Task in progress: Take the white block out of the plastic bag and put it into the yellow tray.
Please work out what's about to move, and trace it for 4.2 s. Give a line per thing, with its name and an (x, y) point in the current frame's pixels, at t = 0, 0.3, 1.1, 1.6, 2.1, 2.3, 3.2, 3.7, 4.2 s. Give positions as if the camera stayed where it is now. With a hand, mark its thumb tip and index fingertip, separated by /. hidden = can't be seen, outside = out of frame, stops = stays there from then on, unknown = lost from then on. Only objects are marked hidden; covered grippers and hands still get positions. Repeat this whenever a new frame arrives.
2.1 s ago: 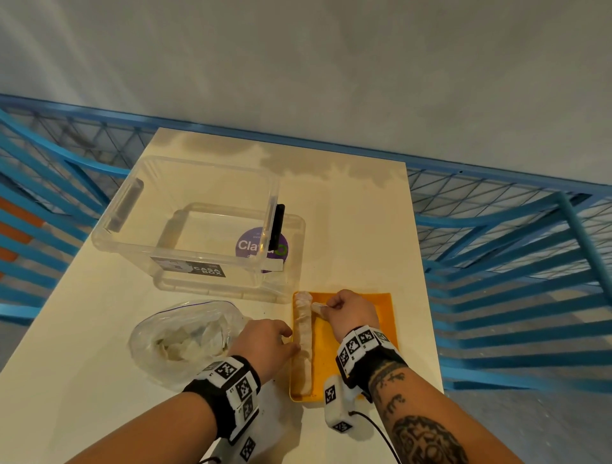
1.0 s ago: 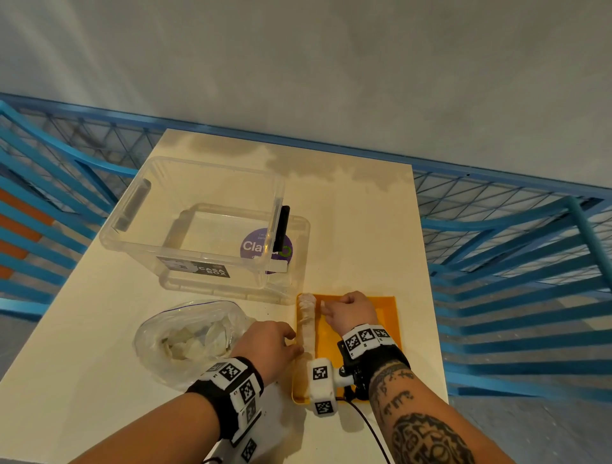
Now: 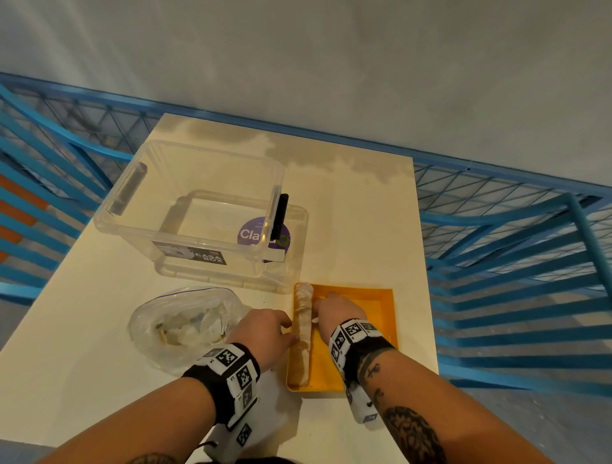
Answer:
white block: (316, 318) (322, 312) (321, 296) (321, 290) (316, 297) hidden hidden (323, 295) (323, 295)
white block: hidden hidden hidden hidden hidden hidden (307, 298) (311, 337) (315, 332)
left hand: (298, 330)/(290, 319) (298, 328)/(290, 318) (297, 331)/(290, 321) (297, 329)/(290, 320) (297, 330)/(290, 320) (298, 329)/(291, 321) (300, 292)/(312, 290) (280, 307)/(287, 307) (303, 325)/(308, 311)
right hand: (324, 319)/(316, 313) (327, 314)/(322, 314) (326, 286)/(332, 276) (330, 283)/(326, 281) (321, 294)/(322, 292) (324, 285)/(320, 283) (300, 304)/(310, 301) (318, 344)/(324, 318) (328, 337)/(326, 335)

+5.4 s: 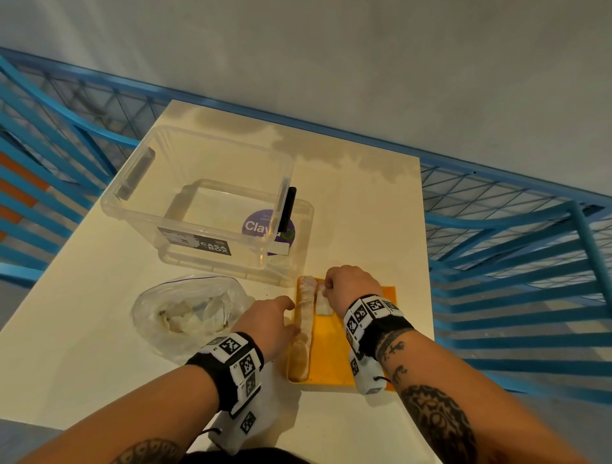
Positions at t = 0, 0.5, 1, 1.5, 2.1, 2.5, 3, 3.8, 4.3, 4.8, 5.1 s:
white block: hidden (310, 303) (331, 311) (331, 330) (322, 307) stops
white block: hidden hidden hidden hidden hidden hidden hidden hidden hidden (233, 301) (304, 305)
left hand: (300, 320)/(294, 299) (313, 310)/(306, 268) (330, 310)/(317, 270) (304, 315)/(299, 288) (299, 323)/(292, 297) (298, 323)/(293, 300) (283, 308)/(280, 300) (217, 313)/(221, 321) (214, 301)/(204, 312) (251, 301)/(249, 295) (309, 300)/(309, 290)
right hand: (328, 286)/(328, 286) (315, 285)/(317, 290) (334, 323)/(343, 321) (330, 327)/(333, 326) (323, 300)/(326, 295) (338, 305)/(339, 293) (335, 323)/(335, 317) (319, 373)/(331, 380) (319, 371)/(330, 378) (312, 352)/(315, 353) (312, 307)/(316, 312)

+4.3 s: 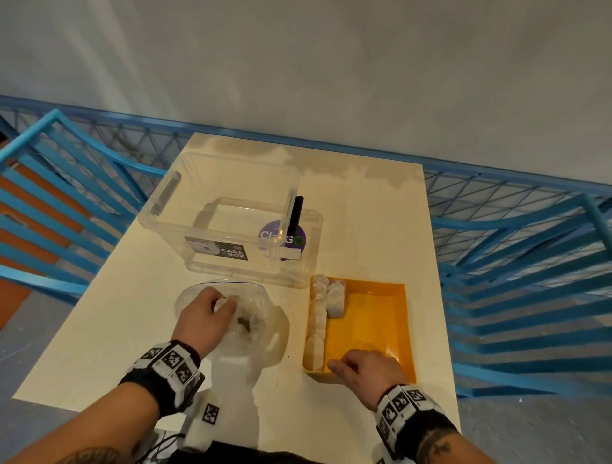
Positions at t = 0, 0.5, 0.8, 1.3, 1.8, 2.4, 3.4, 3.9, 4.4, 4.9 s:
white block: hidden (249, 294) (311, 294) (336, 296) (349, 340) (335, 313) stops
white block: hidden hidden hidden (317, 297) (282, 300) (280, 294) (339, 302) (340, 333) (335, 320) (335, 323)
white block: hidden hidden hidden hidden (284, 322) (288, 318) (307, 291) (283, 300) (294, 300) (320, 298)
left hand: (233, 298)/(225, 307) (264, 293)/(263, 289) (316, 289)/(316, 280) (330, 304)/(324, 298) (288, 311)/(291, 300) (294, 304)/(286, 298) (318, 298)/(318, 288) (288, 290)/(293, 294) (296, 297)/(299, 295) (321, 296)/(319, 302)
right hand: (330, 361)/(343, 370) (323, 340)/(326, 344) (318, 295)/(322, 300) (343, 286)/(345, 283) (351, 325)/(350, 323) (336, 296)/(333, 295) (344, 289)/(345, 289) (338, 323)/(337, 320) (336, 310)/(336, 304) (320, 289)/(320, 288)

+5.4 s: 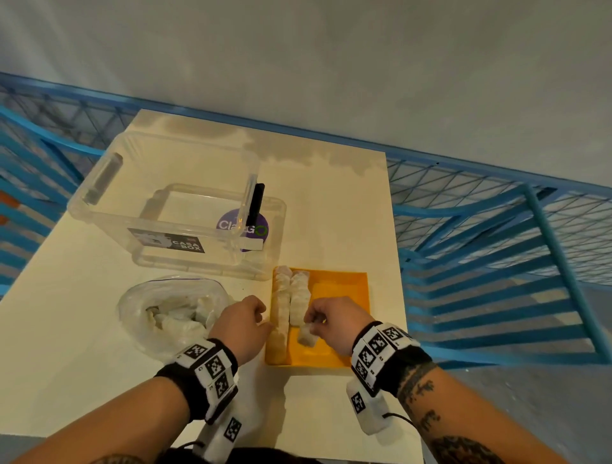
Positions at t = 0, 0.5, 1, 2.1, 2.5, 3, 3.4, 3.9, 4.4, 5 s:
white block: (307, 335) (297, 323) (297, 322) (297, 327) (297, 327) (297, 327) (297, 327) (297, 327) hidden hidden
white block: hidden hidden hidden hidden hidden (218, 294) (269, 291) (293, 290) (302, 329) (301, 338)
white block: hidden hidden hidden hidden hidden hidden hidden (268, 313) (248, 312) (235, 314)
white block: hidden hidden hidden hidden (172, 307) (180, 284) (233, 276) (256, 285) (232, 286) (211, 291)
left hand: (270, 319)/(264, 309) (269, 322)/(266, 316) (269, 321)/(265, 314) (202, 325)/(198, 324) (190, 308)/(172, 315) (208, 283)/(218, 280) (260, 265)/(261, 281) (289, 288)/(287, 293) (259, 287)/(261, 292) (237, 288)/(245, 293)
right hand: (312, 326)/(305, 322) (301, 305)/(300, 304) (308, 296)/(311, 286) (303, 349)/(311, 358) (304, 350)/(311, 356) (283, 315)/(282, 312) (269, 292)/(280, 295) (290, 292)/(302, 285) (305, 318)/(300, 316) (306, 322)/(299, 321)

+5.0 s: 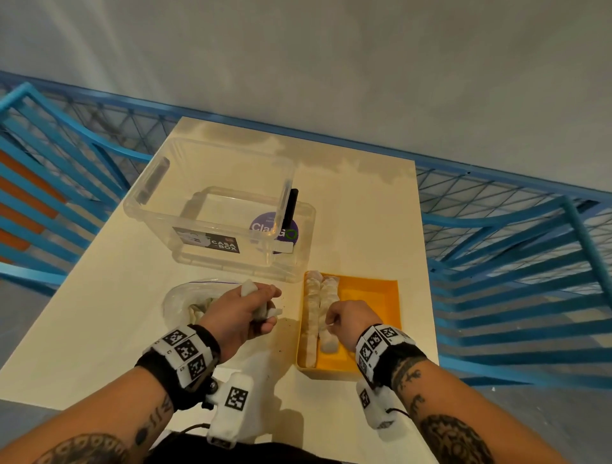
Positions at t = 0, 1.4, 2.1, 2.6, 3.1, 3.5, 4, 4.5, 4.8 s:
white block: (271, 312) (344, 306) (344, 324) (326, 347) stops
white block: (249, 289) (299, 291) (267, 305) (246, 315) (273, 324) (309, 308) (339, 299) (335, 314) (329, 321)
left hand: (274, 287)/(280, 293) (325, 282)/(330, 295) (293, 300)/(291, 313) (251, 292)/(255, 319) (281, 307)/(272, 314) (302, 269)/(311, 307) (328, 281)/(335, 297) (330, 304)/(338, 308) (324, 316)/(330, 314)
right hand: (334, 325)/(327, 324) (357, 288)/(356, 296) (342, 315)/(337, 317) (327, 334)/(327, 332) (324, 329)/(322, 313) (303, 315)/(307, 306) (344, 310)/(342, 307) (338, 298)/(338, 296) (329, 306)/(334, 310)

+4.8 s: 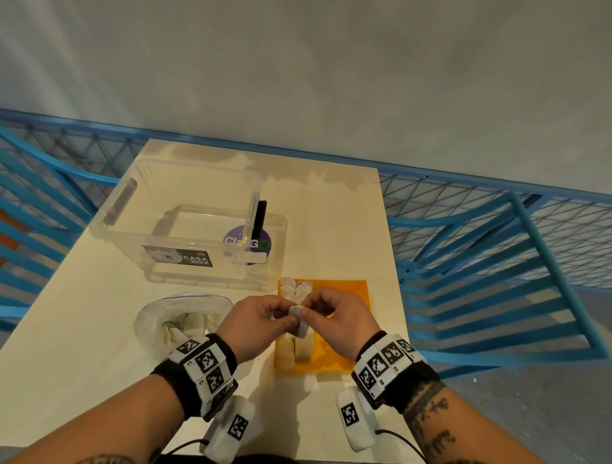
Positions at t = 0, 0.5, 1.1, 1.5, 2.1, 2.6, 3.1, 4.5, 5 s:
white block: (299, 320) (304, 356) stops
white block: hidden hidden (251, 319) (286, 311) (320, 295) (314, 316) (327, 313) (319, 290) (319, 290)
left hand: (296, 317)/(301, 315) (243, 305)/(256, 311) (248, 321)/(266, 303) (283, 316)/(275, 269) (314, 288)/(316, 290) (320, 321)/(319, 299) (286, 309)/(283, 289) (275, 304)/(280, 293) (201, 346)/(195, 324)
right hand: (299, 307)/(304, 310) (311, 347)/(305, 345) (306, 342)/(305, 330) (291, 309)/(291, 299) (323, 309)/(330, 307) (318, 321)/(319, 318) (326, 309)/(330, 309) (323, 306)/(328, 304) (306, 364)/(318, 375)

